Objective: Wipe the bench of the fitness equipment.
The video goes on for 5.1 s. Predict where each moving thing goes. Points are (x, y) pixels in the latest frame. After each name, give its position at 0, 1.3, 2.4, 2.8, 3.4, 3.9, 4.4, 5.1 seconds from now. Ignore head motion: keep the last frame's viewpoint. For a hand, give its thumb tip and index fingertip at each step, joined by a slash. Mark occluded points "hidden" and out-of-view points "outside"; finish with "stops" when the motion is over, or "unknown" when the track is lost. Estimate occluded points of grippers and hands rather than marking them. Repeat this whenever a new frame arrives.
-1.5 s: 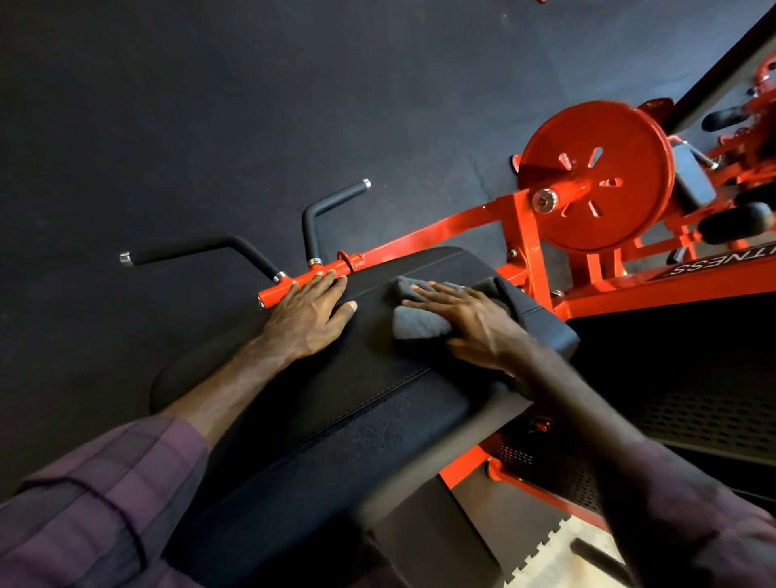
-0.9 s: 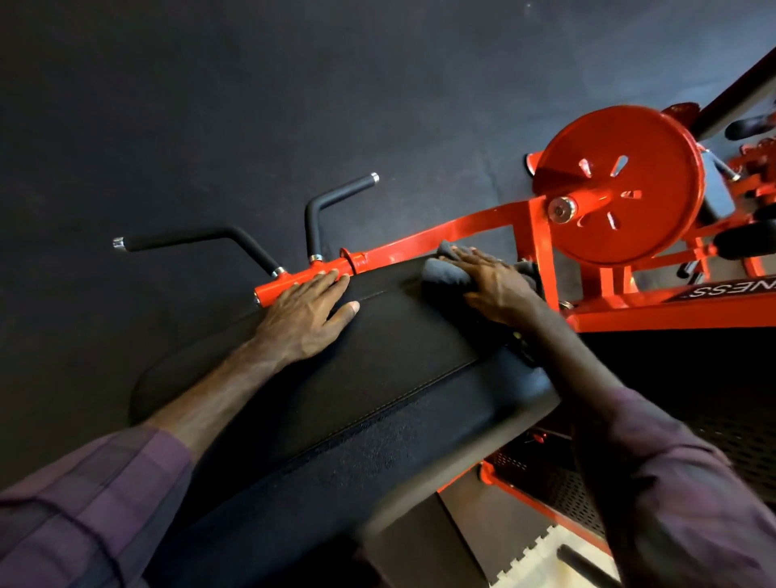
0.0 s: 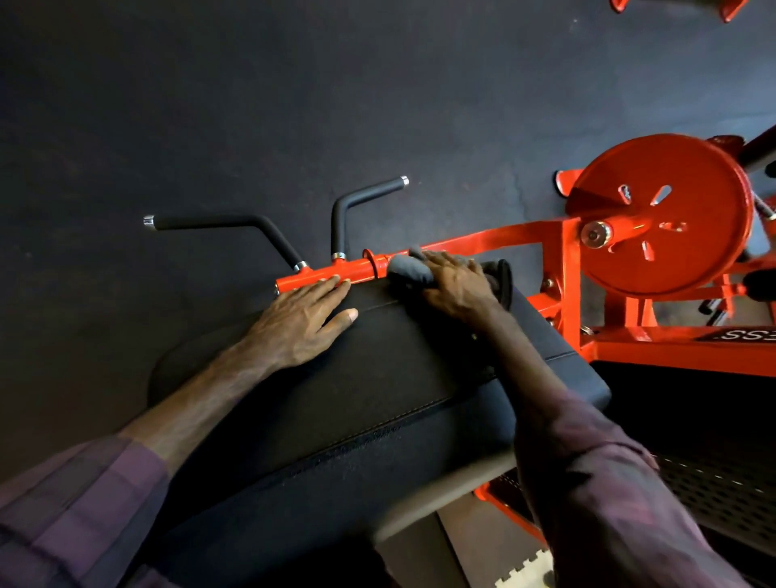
grey cleaning cloth: (422, 272) (324, 317) (270, 315) (203, 338) (135, 468) outside outside outside
left hand: (353, 311)/(345, 279) (249, 338)/(257, 303) (177, 371)/(172, 340) (136, 400)/(161, 370) (126, 490)/(127, 485) outside/(54, 587) outside outside/(279, 572)
right hand: (410, 297)/(408, 255) (331, 348)/(306, 295) (266, 348)/(247, 296) (177, 372)/(174, 320) (120, 512)/(140, 461) outside/(143, 580) outside outside

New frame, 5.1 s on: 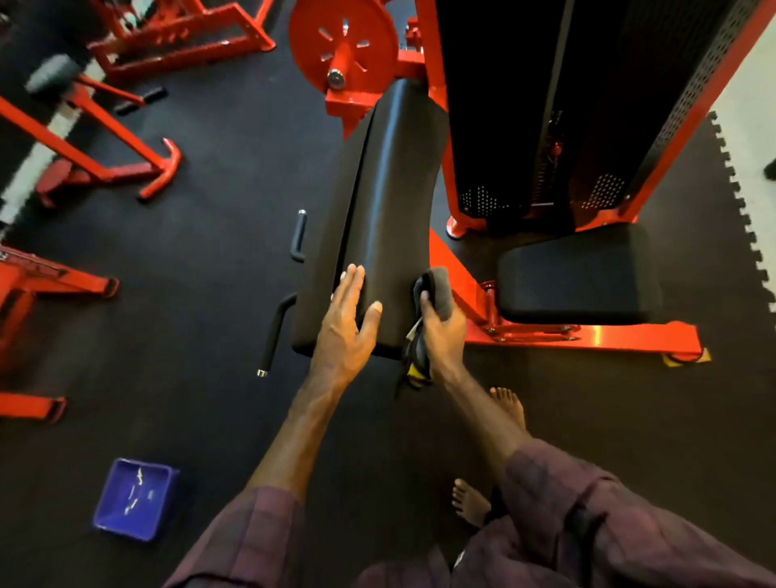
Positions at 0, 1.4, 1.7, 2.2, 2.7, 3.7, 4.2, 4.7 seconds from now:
grey cleaning cloth: (432, 309) (445, 101) (417, 73) (342, 112) (327, 137) (303, 232) (286, 337) (251, 322)
left hand: (376, 305)/(358, 269) (384, 126)/(370, 115) (367, 134)/(360, 133) (344, 166)/(341, 170) (331, 197)/(326, 196) (301, 275)/(301, 275) (284, 347)/(282, 340) (249, 379)/(245, 374)
right hand: (418, 294)/(424, 288) (427, 95)/(436, 97) (405, 80)/(401, 82) (346, 126)/(353, 122) (330, 148)/(336, 148) (305, 243)/(312, 235) (288, 335)/(294, 327) (260, 326)/(249, 325)

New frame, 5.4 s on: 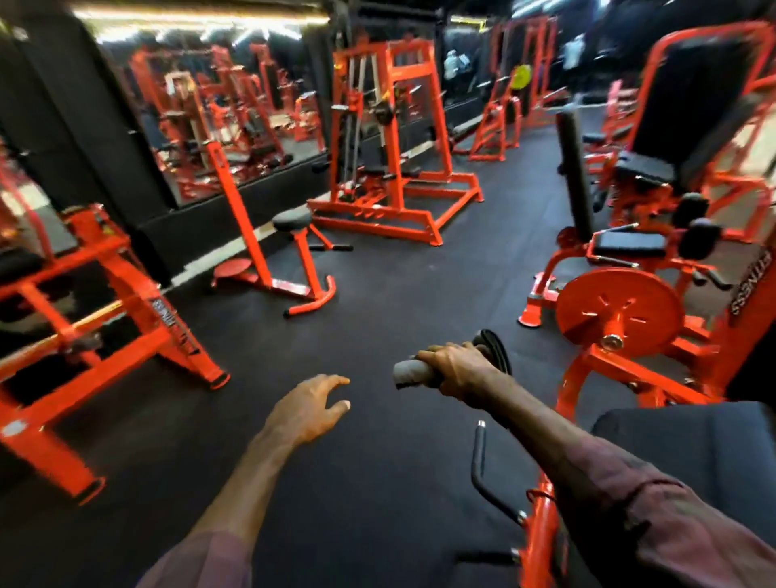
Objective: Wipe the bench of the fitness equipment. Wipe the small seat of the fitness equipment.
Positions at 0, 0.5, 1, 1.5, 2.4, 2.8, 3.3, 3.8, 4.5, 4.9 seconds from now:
grey cleaning cloth: (424, 371) (424, 293) (449, 235) (510, 204) (628, 188) (650, 201) (650, 239) (647, 237) (656, 241) (656, 242)
left hand: (348, 403)/(347, 381) (361, 295)/(370, 281) (397, 237)/(407, 231) (469, 201)/(480, 195) (590, 202)/(596, 195) (615, 210)/(615, 208) (616, 242)/(600, 239) (620, 245)/(598, 242) stops
right hand: (432, 383)/(416, 362) (429, 296)/(419, 278) (450, 246)/(449, 227) (507, 214)/(511, 196) (622, 190)/(628, 184) (647, 206)/(650, 199) (643, 248)/(639, 236) (640, 244)/(639, 234) (651, 247)/(653, 234) (654, 249)/(653, 235)

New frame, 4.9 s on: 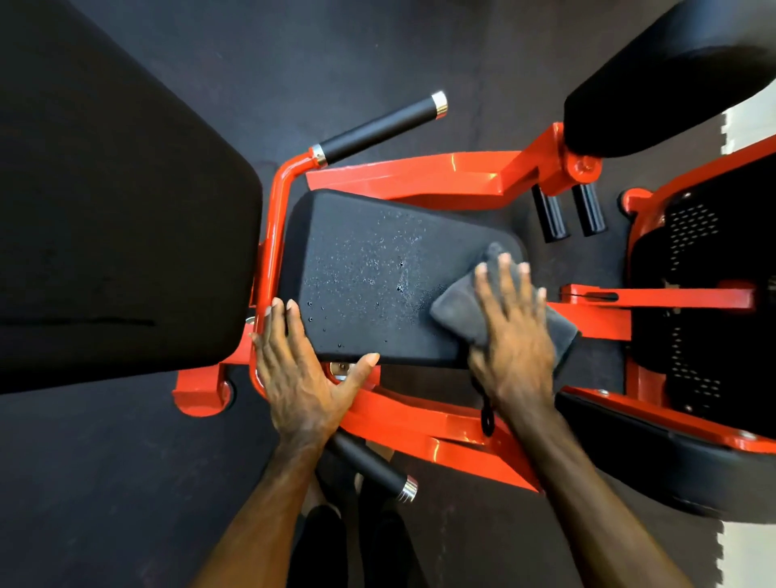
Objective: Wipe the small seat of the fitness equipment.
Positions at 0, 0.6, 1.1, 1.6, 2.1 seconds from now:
grey cleaning cloth: (495, 309) (484, 245) (431, 236) (412, 240) (382, 246)
right hand: (480, 339)/(492, 258) (444, 278)/(463, 203) (409, 270)/(411, 194) (403, 287)/(387, 210) (383, 286)/(352, 213)

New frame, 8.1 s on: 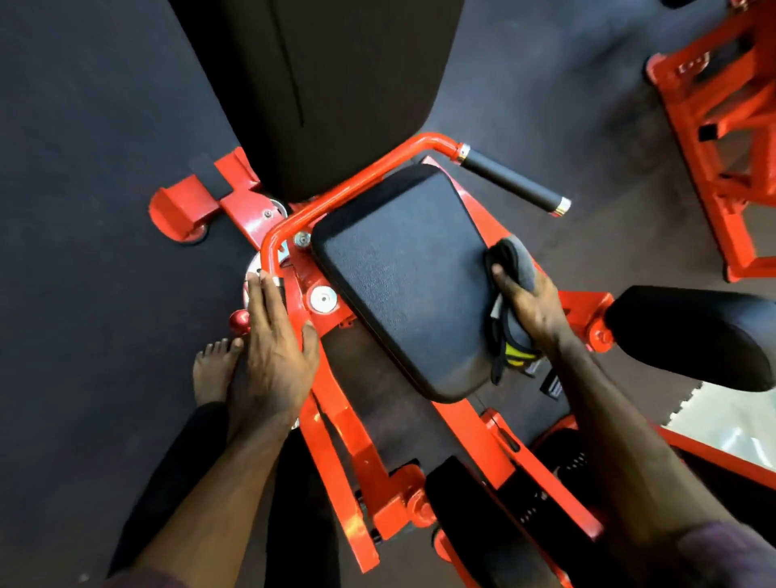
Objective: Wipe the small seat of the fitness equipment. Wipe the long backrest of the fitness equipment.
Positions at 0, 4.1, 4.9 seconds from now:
grey cleaning cloth: (512, 297) (510, 354) hidden
right hand: (493, 265)/(498, 251) (501, 387)/(434, 341) unknown

